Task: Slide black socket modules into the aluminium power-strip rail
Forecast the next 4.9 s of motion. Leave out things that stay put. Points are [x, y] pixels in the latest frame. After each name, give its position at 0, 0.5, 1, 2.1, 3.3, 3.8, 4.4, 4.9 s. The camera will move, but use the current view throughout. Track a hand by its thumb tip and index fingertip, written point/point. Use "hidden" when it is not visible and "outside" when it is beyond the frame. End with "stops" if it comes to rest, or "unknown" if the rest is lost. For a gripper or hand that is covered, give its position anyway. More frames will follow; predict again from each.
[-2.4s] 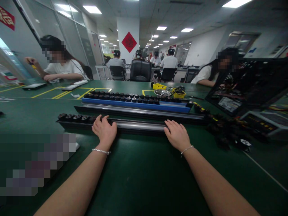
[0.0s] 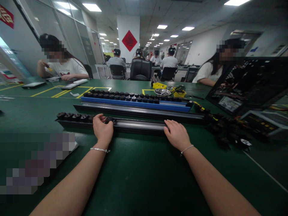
black socket module: [108, 120] [110, 120] [112, 120] [115, 121] [118, 121] [119, 121] stops
left hand: [110, 121]/[103, 115] [113, 122]/[106, 118] [112, 122]/[109, 121] [116, 122]/[113, 121] [119, 122]/[116, 123] [119, 122]/[117, 123] stops

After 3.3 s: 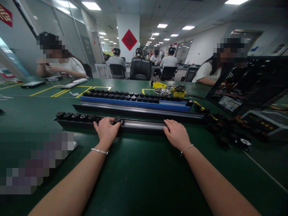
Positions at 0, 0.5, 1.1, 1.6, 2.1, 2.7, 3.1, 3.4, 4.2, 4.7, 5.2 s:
black socket module: [117, 121] [118, 121] [119, 120] [120, 120] [121, 120] [121, 120] [122, 120] [122, 120] [124, 120] [125, 120] [127, 120]
left hand: [118, 122]/[116, 122] [119, 122]/[116, 122] [119, 122]/[117, 122] [120, 122]/[119, 123] [121, 122]/[119, 122] [122, 122]/[119, 122] [122, 122]/[119, 122] [124, 123]/[120, 123] [125, 123]/[121, 123] [126, 123]/[123, 123] [126, 123]/[124, 122]

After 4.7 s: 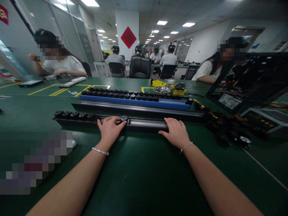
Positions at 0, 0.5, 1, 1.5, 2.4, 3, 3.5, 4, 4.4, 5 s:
black socket module: [125, 119] [126, 119] [127, 119] [128, 119] [129, 119] [130, 119] [131, 119] [132, 120] stops
left hand: [125, 122]/[122, 121] [126, 122]/[123, 121] [126, 122]/[124, 120] [126, 122]/[124, 120] [126, 122]/[126, 121] [127, 123]/[127, 120] [127, 123]/[127, 121] [128, 124]/[129, 121] [129, 124]/[130, 121] [130, 125]/[131, 122]

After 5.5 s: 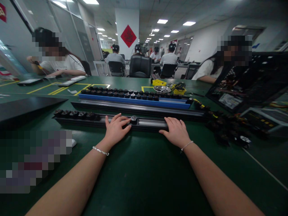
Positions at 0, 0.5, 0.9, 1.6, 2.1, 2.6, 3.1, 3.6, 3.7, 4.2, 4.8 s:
black socket module: [134, 119] [135, 120] [137, 120] [140, 121] [141, 121] [142, 121] [143, 121] [144, 121] [144, 120] [146, 121] [148, 121]
left hand: [130, 125]/[131, 121] [131, 126]/[132, 121] [131, 127]/[132, 122] [132, 129]/[135, 122] stops
right hand: [160, 129]/[164, 118] [160, 129]/[164, 118] [163, 130]/[166, 119] [164, 130]/[167, 119] [161, 130]/[160, 120] [149, 133]/[145, 125] [151, 133]/[146, 125] [152, 133]/[146, 125] [153, 133]/[147, 125] [155, 133]/[149, 125] [157, 133]/[150, 125]

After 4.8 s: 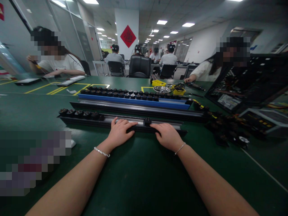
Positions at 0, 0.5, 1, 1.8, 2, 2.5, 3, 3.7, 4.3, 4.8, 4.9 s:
black socket module: [148, 122] [149, 122] [150, 122] [151, 122] [151, 122] [152, 122] [154, 123] [157, 123] [159, 123] stops
right hand: [157, 133]/[150, 126] [158, 133]/[152, 126] [159, 133]/[153, 126] [161, 133]/[154, 126] [161, 133]/[154, 126] [162, 132]/[155, 127] [163, 132]/[156, 127] [165, 133]/[160, 127] [168, 132]/[162, 128] stops

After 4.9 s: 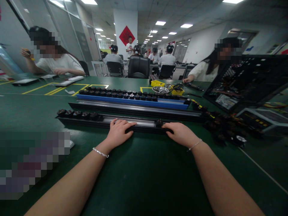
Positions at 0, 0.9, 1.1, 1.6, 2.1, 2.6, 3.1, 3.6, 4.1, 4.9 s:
black socket module: [159, 123] [161, 123] [161, 123] [163, 124] [165, 124] [167, 124] [168, 124] [169, 124] [171, 124] [173, 124]
right hand: [167, 132]/[161, 128] [168, 132]/[163, 129] [169, 132]/[164, 129] [170, 132]/[166, 130] [171, 132]/[167, 130] [172, 131]/[170, 131] [173, 131]/[171, 131] [174, 131]/[172, 131] [175, 131]/[174, 131] [173, 127]/[176, 123]

